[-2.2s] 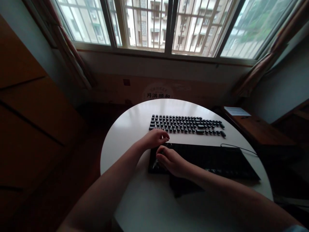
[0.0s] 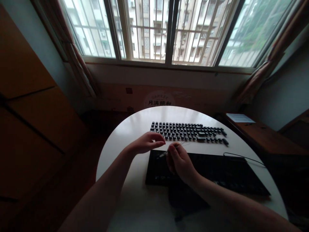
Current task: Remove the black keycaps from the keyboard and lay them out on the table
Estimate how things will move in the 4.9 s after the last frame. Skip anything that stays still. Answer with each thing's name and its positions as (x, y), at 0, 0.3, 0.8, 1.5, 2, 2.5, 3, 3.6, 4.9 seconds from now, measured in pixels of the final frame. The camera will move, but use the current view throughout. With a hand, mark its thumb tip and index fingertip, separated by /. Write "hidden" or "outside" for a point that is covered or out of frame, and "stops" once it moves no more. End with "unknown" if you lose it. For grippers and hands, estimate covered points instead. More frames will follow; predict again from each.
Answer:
metal wire keycap puller: (170, 152) (176, 144) (179, 144) (187, 151) (185, 155) (183, 159) (183, 159) (182, 159) (165, 170)
small black keycap: (159, 157) (166, 147) (166, 146) (151, 132) (147, 138) (148, 142) stops
left hand: (165, 144)/(165, 146) (167, 152)/(169, 146) (166, 149)/(167, 147) (154, 134)/(152, 132) (149, 142)/(147, 140) (146, 145)/(147, 143) (148, 142)/(149, 141) (148, 141)/(150, 140) (172, 150)/(172, 151)
right hand: (170, 145)/(170, 151) (179, 136)/(177, 142) (183, 135)/(179, 142) (187, 145)/(186, 151) (181, 153)/(182, 158) (179, 158)/(180, 163) (178, 159)/(179, 164) (178, 159)/(179, 165) (161, 173)/(163, 176)

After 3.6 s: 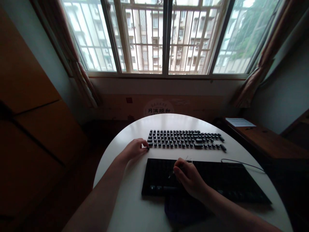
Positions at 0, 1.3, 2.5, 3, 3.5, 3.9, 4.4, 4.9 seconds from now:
metal wire keycap puller: (178, 168) (161, 179) (161, 183) (178, 165) (182, 161) (183, 162) (180, 166) (180, 167)
small black keycap: hidden (153, 192) (153, 191) (167, 171) (173, 162) (151, 137) (154, 147) (154, 148)
left hand: (146, 150)/(148, 148) (170, 159)/(170, 159) (170, 158)/(170, 159) (171, 156)/(170, 160) (172, 168)/(174, 165) (152, 139)/(154, 136) (154, 149)/(158, 147) (153, 150)/(156, 148)
right hand: (173, 168)/(175, 173) (157, 182)/(159, 186) (157, 184)/(160, 186) (176, 162)/(178, 167) (178, 162)/(179, 166) (178, 161)/(181, 166) (174, 166)/(178, 170) (174, 167)/(179, 171)

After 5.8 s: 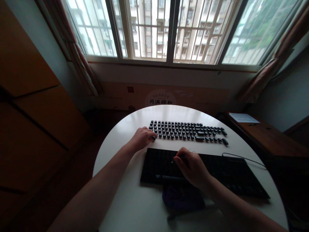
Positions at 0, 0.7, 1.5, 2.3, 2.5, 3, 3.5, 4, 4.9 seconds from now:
metal wire keycap puller: (180, 157) (180, 158) (166, 171) (165, 173) (166, 172) (180, 157) (184, 153) (186, 149) (180, 155)
small black keycap: hidden hidden (158, 181) (158, 179) (158, 178) (170, 159) (174, 155) (165, 140) (159, 138)
left hand: (152, 139)/(157, 137) (156, 138)/(159, 138) (172, 151)/(172, 152) (171, 151)/(171, 151) (171, 151)/(171, 151) (173, 153)/(172, 152) (173, 159)/(174, 156) (164, 140)/(169, 140) (158, 141)/(161, 139)
right hand: (174, 158)/(178, 162) (175, 159)/(177, 164) (162, 174)/(164, 176) (159, 180)/(161, 179) (161, 174)/(163, 175) (175, 159)/(177, 162) (178, 154)/(179, 157) (181, 148)/(183, 152) (174, 156)/(178, 159)

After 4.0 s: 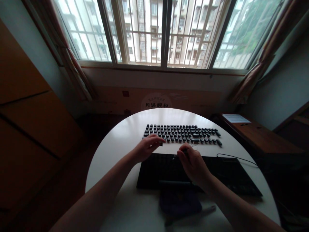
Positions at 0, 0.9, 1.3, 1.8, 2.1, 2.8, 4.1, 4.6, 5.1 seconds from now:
metal wire keycap puller: (182, 152) (177, 158) (177, 159) (178, 157) (182, 153) (186, 167) (198, 159) (192, 167) (183, 167)
purple cloth: (180, 202) (180, 202) (180, 202) (180, 202) (180, 202) (180, 202) (195, 206) (198, 220) (181, 215)
small pale-handled brush: (191, 216) (191, 216) (191, 216) (191, 216) (191, 216) (191, 216) (191, 216) (205, 230) (194, 231)
left hand: (160, 144)/(165, 144) (155, 145)/(158, 143) (154, 145)/(157, 142) (155, 140)/(157, 138) (164, 145)/(166, 144) (176, 161)/(175, 152) (187, 222)/(193, 213) (198, 229)/(190, 211) (173, 159)/(176, 158)
right hand: (177, 152)/(179, 156) (171, 160)/(174, 163) (170, 161)/(174, 164) (173, 157)/(176, 160) (179, 152)/(180, 157) (184, 163)/(184, 169) (197, 157)/(196, 162) (188, 169)/(189, 174) (179, 166)/(180, 172)

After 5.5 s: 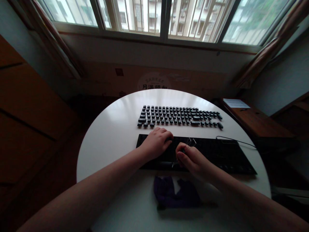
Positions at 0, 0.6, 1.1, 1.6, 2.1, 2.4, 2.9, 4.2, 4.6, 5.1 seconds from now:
metal wire keycap puller: (182, 153) (182, 163) (192, 154) (203, 150) (207, 146) (220, 137) (219, 136) (213, 137) stops
long black spacebar keycap: (169, 164) (168, 165) (168, 156) (173, 146) (175, 139) (169, 128) (172, 113) (168, 127) stops
left hand: (171, 142)/(172, 140) (171, 142)/(172, 140) (171, 142)/(172, 140) (179, 148)/(181, 144) (168, 139)/(169, 137) (162, 128)/(161, 127) (165, 118)/(164, 116) (162, 128)/(165, 126) (154, 116)/(157, 116) (161, 128)/(164, 127)
right hand: (176, 154)/(179, 160) (173, 170)/(177, 170) (185, 156)/(185, 159) (198, 150)/(196, 153) (201, 146)/(201, 149) (216, 135)/(213, 139) (212, 131)/(209, 136) (208, 134)/(206, 139) stops

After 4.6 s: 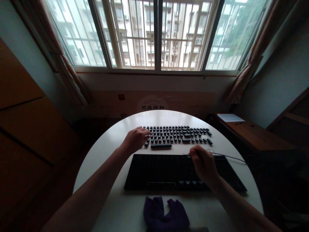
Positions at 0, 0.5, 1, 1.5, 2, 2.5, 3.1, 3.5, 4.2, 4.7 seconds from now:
metal wire keycap puller: (196, 155) (196, 155) (195, 155) (195, 154) (196, 154) (197, 154) (199, 152) (200, 150) (200, 149) (204, 156)
left hand: (148, 137)/(151, 136) (156, 148)/(158, 146) (154, 147)/(157, 144) (154, 147)/(157, 144) (154, 146)/(157, 145) (156, 138)/(155, 140) (176, 178)/(164, 179) (176, 168)/(166, 170) (174, 164)/(167, 165) (173, 165)/(167, 165)
right hand: (191, 152)/(191, 157) (191, 152)/(191, 157) (191, 152)/(191, 157) (192, 153)/(192, 158) (192, 152)/(191, 158) (193, 152)/(192, 157) (197, 149)/(197, 155) (198, 150)/(197, 153) (194, 147)/(193, 147) (201, 155)/(198, 155)

